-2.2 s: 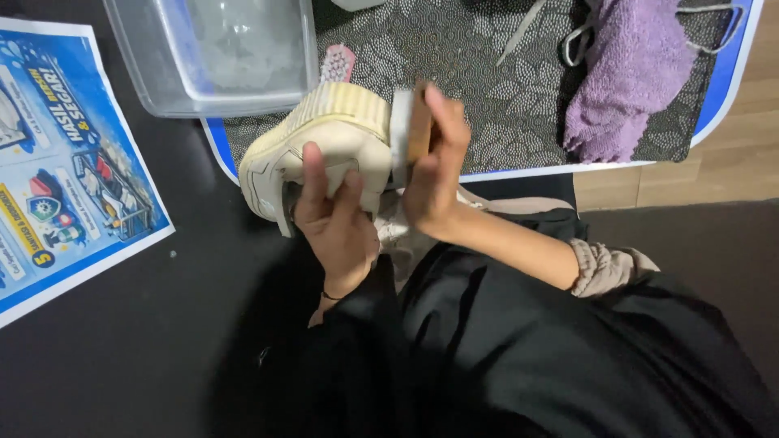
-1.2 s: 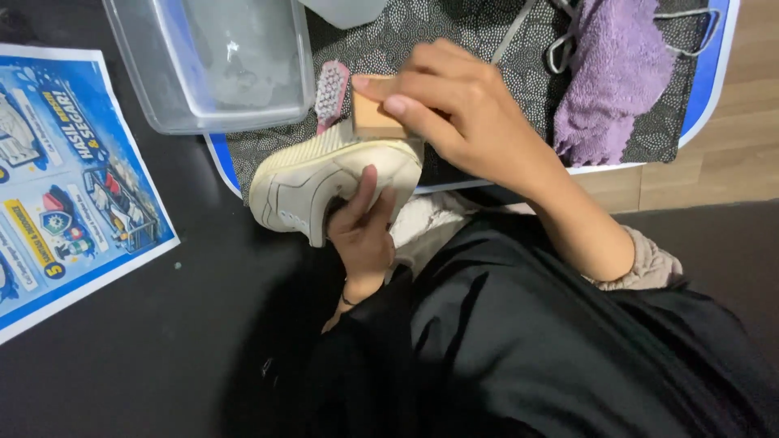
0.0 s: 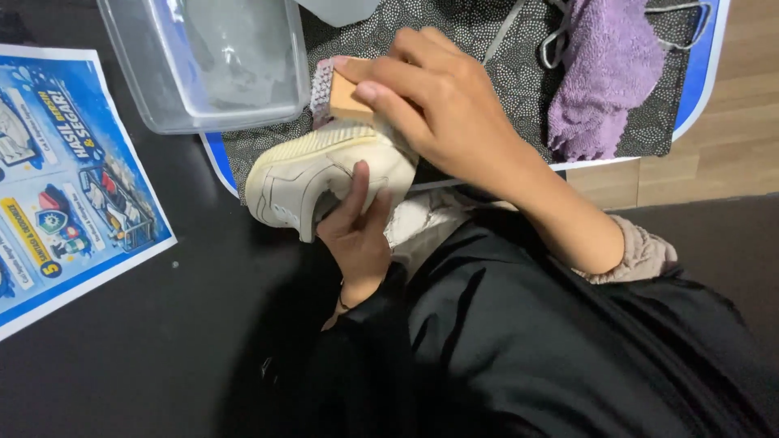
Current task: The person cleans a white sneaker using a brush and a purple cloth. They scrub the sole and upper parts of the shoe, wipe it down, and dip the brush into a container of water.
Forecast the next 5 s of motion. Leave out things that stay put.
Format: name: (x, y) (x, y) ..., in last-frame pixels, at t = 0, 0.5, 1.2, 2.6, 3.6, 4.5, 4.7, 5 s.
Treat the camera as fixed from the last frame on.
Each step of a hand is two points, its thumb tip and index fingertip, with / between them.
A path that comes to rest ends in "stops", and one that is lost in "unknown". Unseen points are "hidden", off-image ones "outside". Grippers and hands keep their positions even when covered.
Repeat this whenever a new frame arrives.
white sneaker: (326, 174) (328, 173) (291, 166) (330, 151) (326, 166) (298, 156) stops
wooden scrub brush: (359, 95) (359, 92) (368, 115) (359, 72) (369, 100) (372, 155) (379, 144) (366, 169)
left hand: (383, 195)/(363, 170) (367, 203)/(335, 182) (307, 193)/(215, 166) (356, 177)/(282, 135) (351, 187)/(291, 146) (306, 184)/(223, 158) (308, 183)/(235, 153) (313, 189)/(252, 165)
right hand: (365, 101)/(345, 78) (364, 77)/(345, 69) (374, 147)/(374, 109) (365, 99)/(346, 37) (377, 95)/(354, 64) (379, 179)/(383, 127) (380, 175)/(401, 124) (373, 189)/(379, 148)

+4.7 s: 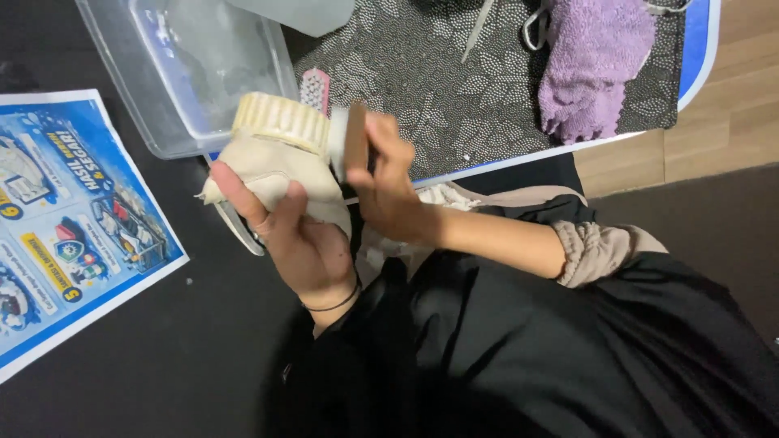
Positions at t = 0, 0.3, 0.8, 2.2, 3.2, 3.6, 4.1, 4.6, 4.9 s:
white sneaker: (280, 161) (276, 166) (303, 166) (376, 173) (362, 190) (362, 176) (363, 165) (352, 178) (342, 181)
wooden scrub brush: (351, 146) (343, 172) (371, 130) (469, 28) stops
purple cloth: (593, 67) (593, 67) (593, 67) (550, 47) (345, 129) (336, 85) (415, 57) (398, 91) (398, 117)
left hand: (289, 191)/(219, 168) (293, 197)/(235, 179) (326, 193)/(264, 177) (458, 169)/(478, 157) (453, 180)/(463, 180) (456, 168)/(478, 159) (442, 164)/(471, 151) (448, 190)/(445, 185) (425, 203)/(429, 201)
right hand: (356, 177)/(373, 124) (351, 191)/(356, 149) (406, 127)/(395, 87) (512, 60)/(561, 26) (394, 146)/(350, 137) (363, 112)/(335, 91) (428, 82)/(416, 51) (407, 109)/(391, 76) (383, 162)/(395, 111)

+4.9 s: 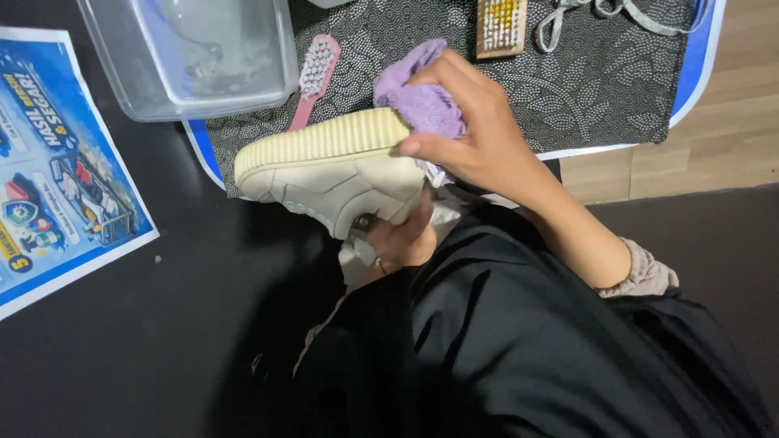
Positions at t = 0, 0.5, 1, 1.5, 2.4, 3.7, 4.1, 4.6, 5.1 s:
white sneaker: (335, 167) (312, 148) (268, 170) (227, 181) (192, 201) (242, 161) (231, 209) (346, 137) (350, 139)
purple cloth: (420, 100) (395, 83) (418, 78) (345, 145) (224, 146) (327, 126) (372, 138) (596, 76) (589, 67)
left hand: (417, 198)/(423, 196) (387, 192)/(357, 192) (305, 207)/(191, 218) (241, 207)/(96, 232) (222, 196)/(139, 228) (277, 191)/(201, 218) (246, 266)/(170, 349) (282, 196)/(256, 166) (248, 163)/(227, 135)
right hand: (398, 146)/(413, 95) (390, 107)/(383, 71) (416, 114)/(402, 84) (360, 168)/(346, 148) (273, 200)/(259, 182) (338, 160)/(313, 103) (386, 171)/(376, 142) (598, 87)/(607, 69) (458, 49)/(557, 17)

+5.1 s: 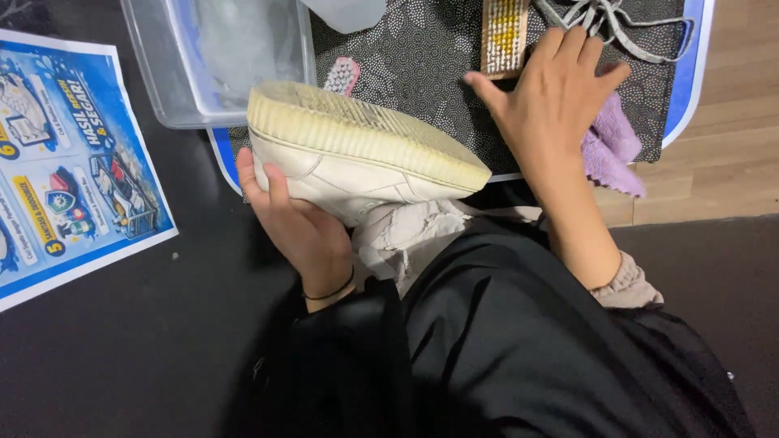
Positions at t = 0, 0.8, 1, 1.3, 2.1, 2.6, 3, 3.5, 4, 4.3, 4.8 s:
white sneaker: (359, 152) (413, 143) (414, 135) (416, 143) (414, 134) (420, 133) (416, 134) (418, 135) (420, 140) (418, 136) (417, 143)
wooden scrub brush: (504, 34) (519, 27) (486, 40) (366, 87) (376, 63) (346, 59) (400, 77) (423, 84) (361, 64) (419, 85) (368, 76)
left hand: (264, 169)/(246, 144) (352, 143)/(302, 127) (352, 131)/(310, 118) (354, 135)/(305, 114) (359, 123)/(315, 110) (360, 130)/(316, 118) (358, 127)/(311, 111) (357, 128)/(311, 118) (356, 128)/(308, 120) (357, 128)/(310, 114) (356, 131)/(314, 122)
right hand: (462, 75)/(552, 48) (504, 41)/(565, 13) (487, 55)/(504, 44) (369, 124)/(362, 54) (394, 96)/(370, 53) (362, 95)/(340, 59) (425, 118)/(385, 82) (446, 124)/(421, 92) (375, 105)/(342, 65) (432, 128)/(409, 96) (384, 114)/(349, 78)

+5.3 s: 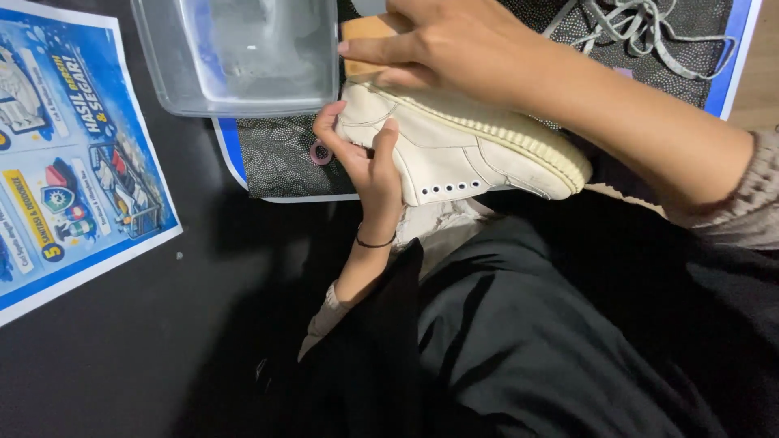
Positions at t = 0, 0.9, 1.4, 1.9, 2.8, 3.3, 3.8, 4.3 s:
white sneaker: (453, 136) (453, 139) (454, 134) (452, 139) (461, 134) (472, 149) (468, 160) (472, 154)
wooden scrub brush: (377, 46) (421, 69) (418, 65) (476, 89) (408, 41) (409, 80) (366, 82) (405, 75)
left hand: (387, 122)/(346, 105) (388, 124)/(346, 108) (389, 122)/(347, 106) (390, 120)/(348, 109) (392, 121)/(351, 114) (399, 138)/(362, 136) (403, 145)/(366, 143) (403, 141)/(366, 142)
right hand: (382, 82)/(352, 42) (425, 107)/(388, 70) (421, 102)/(387, 66) (475, 125)/(434, 87) (412, 84)/(377, 45) (411, 110)/(375, 79) (361, 104)/(342, 68) (403, 117)/(379, 51)

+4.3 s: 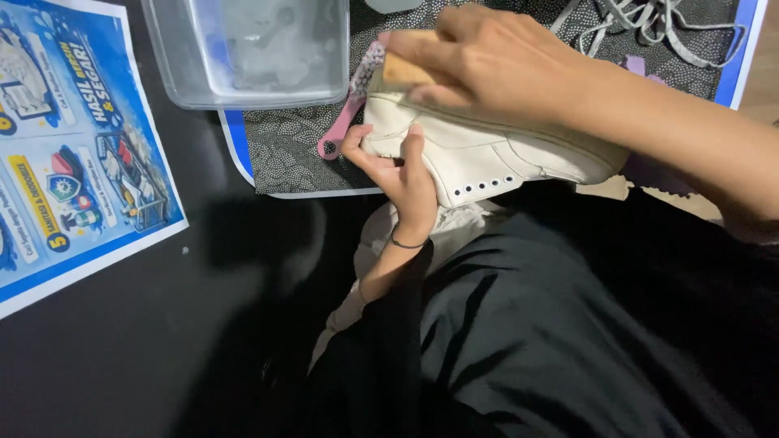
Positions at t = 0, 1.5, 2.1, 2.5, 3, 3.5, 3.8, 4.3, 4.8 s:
white sneaker: (481, 144) (468, 128) (475, 127) (449, 138) (454, 132) (449, 136) (442, 145) (437, 144) (455, 157)
wooden scrub brush: (414, 61) (537, 81) (594, 33) (591, 29) (586, 24) stops
purple cloth: (651, 170) (651, 170) (651, 170) (651, 170) (687, 92) (519, 99) (488, 90) (486, 84) (435, 58)
left hand: (410, 132)/(372, 133) (403, 119)/(362, 120) (404, 120)/(348, 97) (387, 121)/(326, 86) (404, 121)/(340, 75) (409, 123)/(335, 80) (403, 121)/(334, 82) (404, 114)/(333, 76) (416, 135)/(353, 74)
right hand: (412, 104)/(387, 37) (529, 109)/(509, 63) (582, 51)/(612, 44) unknown

